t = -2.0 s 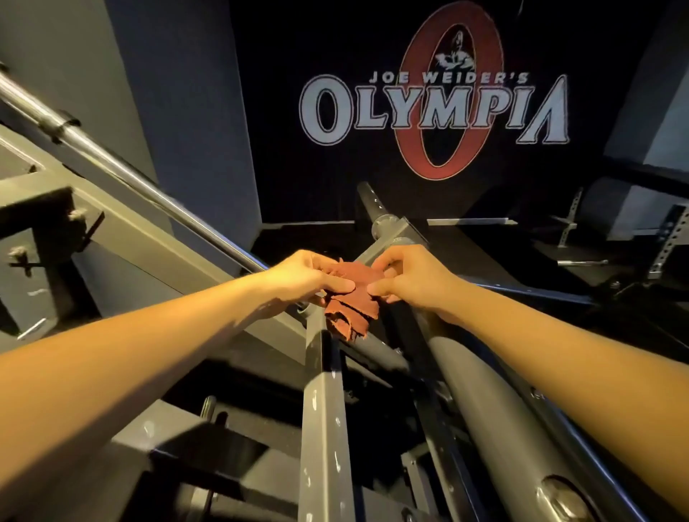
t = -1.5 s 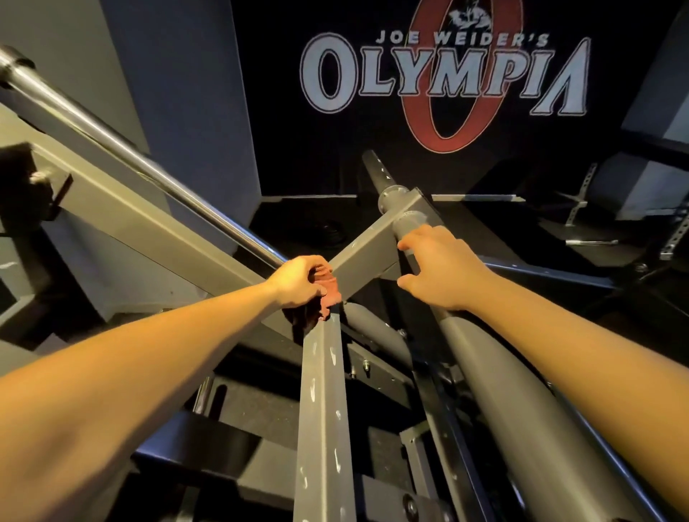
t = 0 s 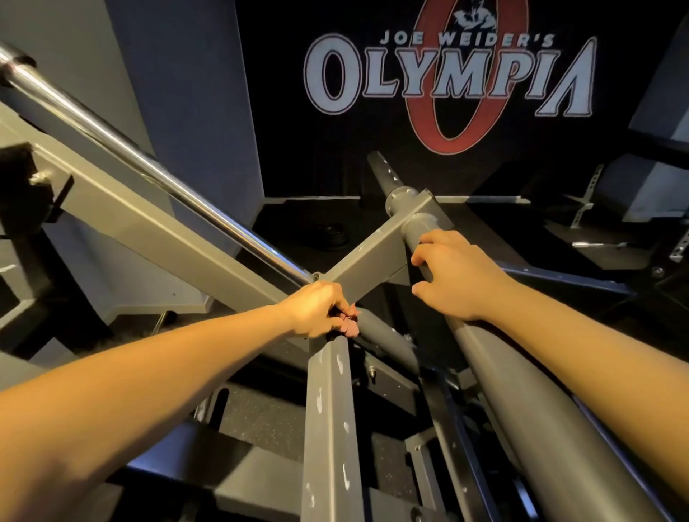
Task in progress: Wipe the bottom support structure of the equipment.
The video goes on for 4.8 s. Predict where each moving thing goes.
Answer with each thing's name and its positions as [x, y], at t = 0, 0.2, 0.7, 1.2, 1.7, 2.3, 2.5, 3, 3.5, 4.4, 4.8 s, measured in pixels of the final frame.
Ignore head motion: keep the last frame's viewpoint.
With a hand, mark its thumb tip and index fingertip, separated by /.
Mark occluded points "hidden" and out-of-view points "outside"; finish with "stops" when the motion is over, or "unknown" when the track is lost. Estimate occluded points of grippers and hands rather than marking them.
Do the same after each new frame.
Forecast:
red cleaning cloth: [347, 323] [347, 308] [353, 319] [350, 306] [355, 344] [350, 336] [350, 400] [357, 376] [359, 366] [376, 497] [369, 513]
left hand: [350, 328]/[354, 317] [347, 313]/[351, 301] [352, 322]/[349, 314] [344, 311]/[346, 300] [359, 347]/[353, 340] [361, 343]/[348, 335] [340, 395]/[351, 393] [358, 376]/[352, 369] [361, 367]/[347, 361] [376, 503]/[374, 494] outside/[360, 507]
right hand: [414, 282]/[410, 259] [419, 280]/[412, 257] [423, 283]/[413, 262] [423, 279]/[415, 265] [422, 281]/[416, 268] [423, 280]/[416, 269] [419, 281]/[416, 270] [417, 282]/[415, 269] [417, 281]/[414, 272] [419, 288]/[417, 279] [438, 323]/[444, 266]

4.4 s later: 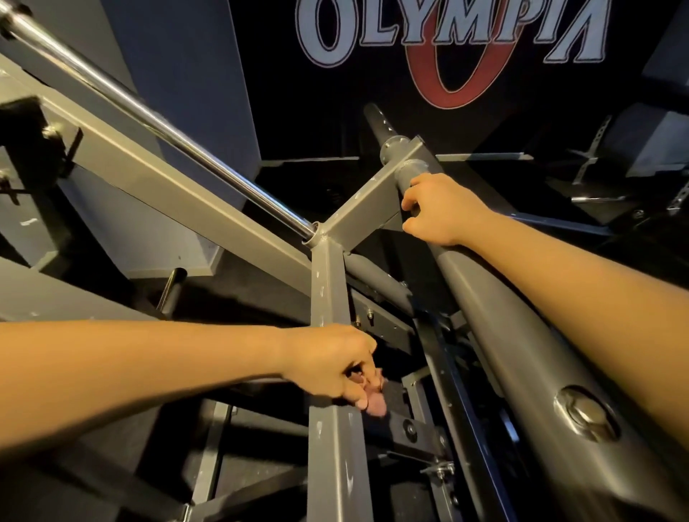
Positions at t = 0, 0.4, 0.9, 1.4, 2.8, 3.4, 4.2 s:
red cleaning cloth: [370, 393] [364, 402] [366, 406] [369, 414] outside [370, 433] outside
left hand: [369, 396]/[368, 392] [359, 410]/[357, 400] [361, 416]/[357, 399] [365, 421]/[346, 407] outside [370, 448]/[356, 439] outside/[349, 521]
right hand: [408, 226]/[407, 219] [424, 255]/[431, 205] [418, 259]/[435, 205] [422, 257]/[435, 207] [425, 254]/[435, 211] [425, 251]/[435, 209] [428, 249]/[436, 209]

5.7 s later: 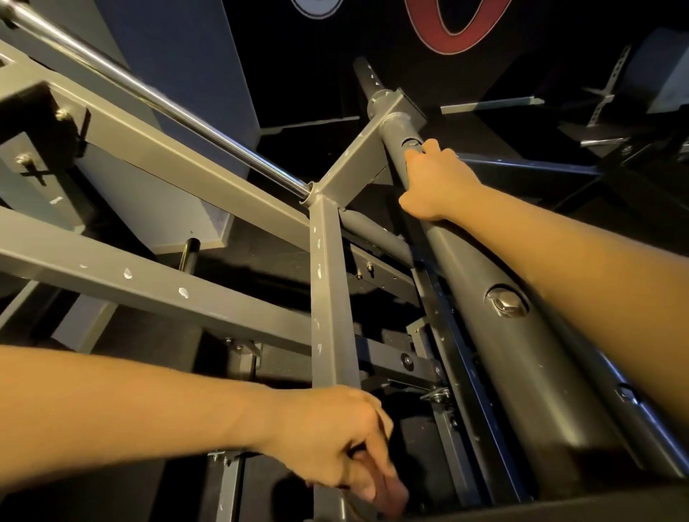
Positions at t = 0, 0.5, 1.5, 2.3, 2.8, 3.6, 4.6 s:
red cleaning cloth: [382, 487] [365, 369] [330, 253] [308, 243] [312, 216] [316, 248] [315, 220]
left hand: [379, 472]/[396, 466] [360, 368]/[374, 354] [341, 246]/[322, 247] [318, 246]/[315, 247] [318, 215]/[317, 218] [325, 235]/[322, 237] [320, 220]/[316, 220]
right hand: [405, 196]/[413, 161] [404, 196]/[412, 161] [383, 182]/[403, 147] [379, 175]/[396, 146] [378, 173]/[393, 145] [385, 172]/[395, 142] [392, 172]/[393, 145]

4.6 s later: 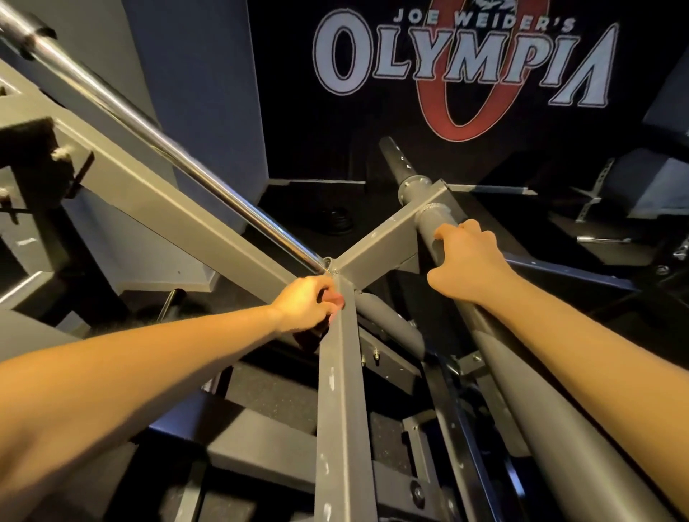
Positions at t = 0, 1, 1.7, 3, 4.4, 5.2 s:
red cleaning cloth: [329, 306] [324, 372] [332, 325] [312, 470] outside outside
left hand: [336, 307]/[331, 307] [329, 370]/[326, 369] [335, 323]/[336, 326] [326, 454]/[324, 450] outside unknown
right hand: [436, 273]/[437, 242] [437, 294]/[448, 249] [436, 294]/[443, 255] [462, 347]/[467, 280] outside/[301, 507] outside

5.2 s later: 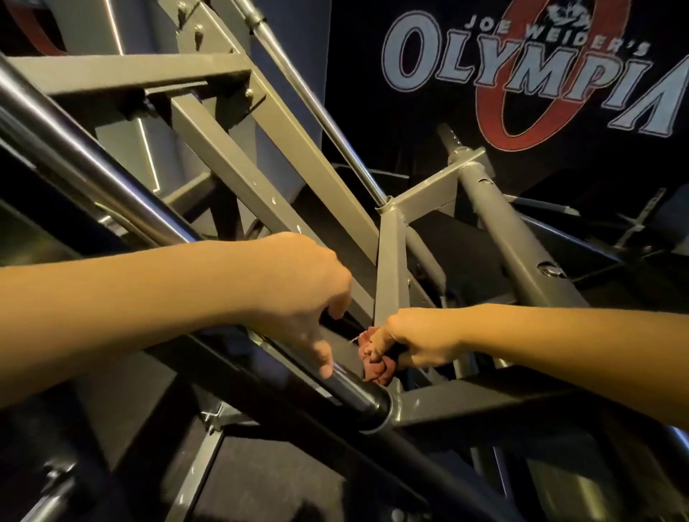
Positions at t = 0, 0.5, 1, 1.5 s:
red cleaning cloth: [375, 357] [371, 330] [373, 345] [384, 361]
left hand: [335, 361]/[342, 311] [308, 353]/[295, 314] [308, 320]/[294, 301] [316, 340]/[305, 308]
right hand: [391, 363]/[370, 364] [394, 337]/[377, 338] [392, 344]/[377, 347] [398, 359]/[385, 358]

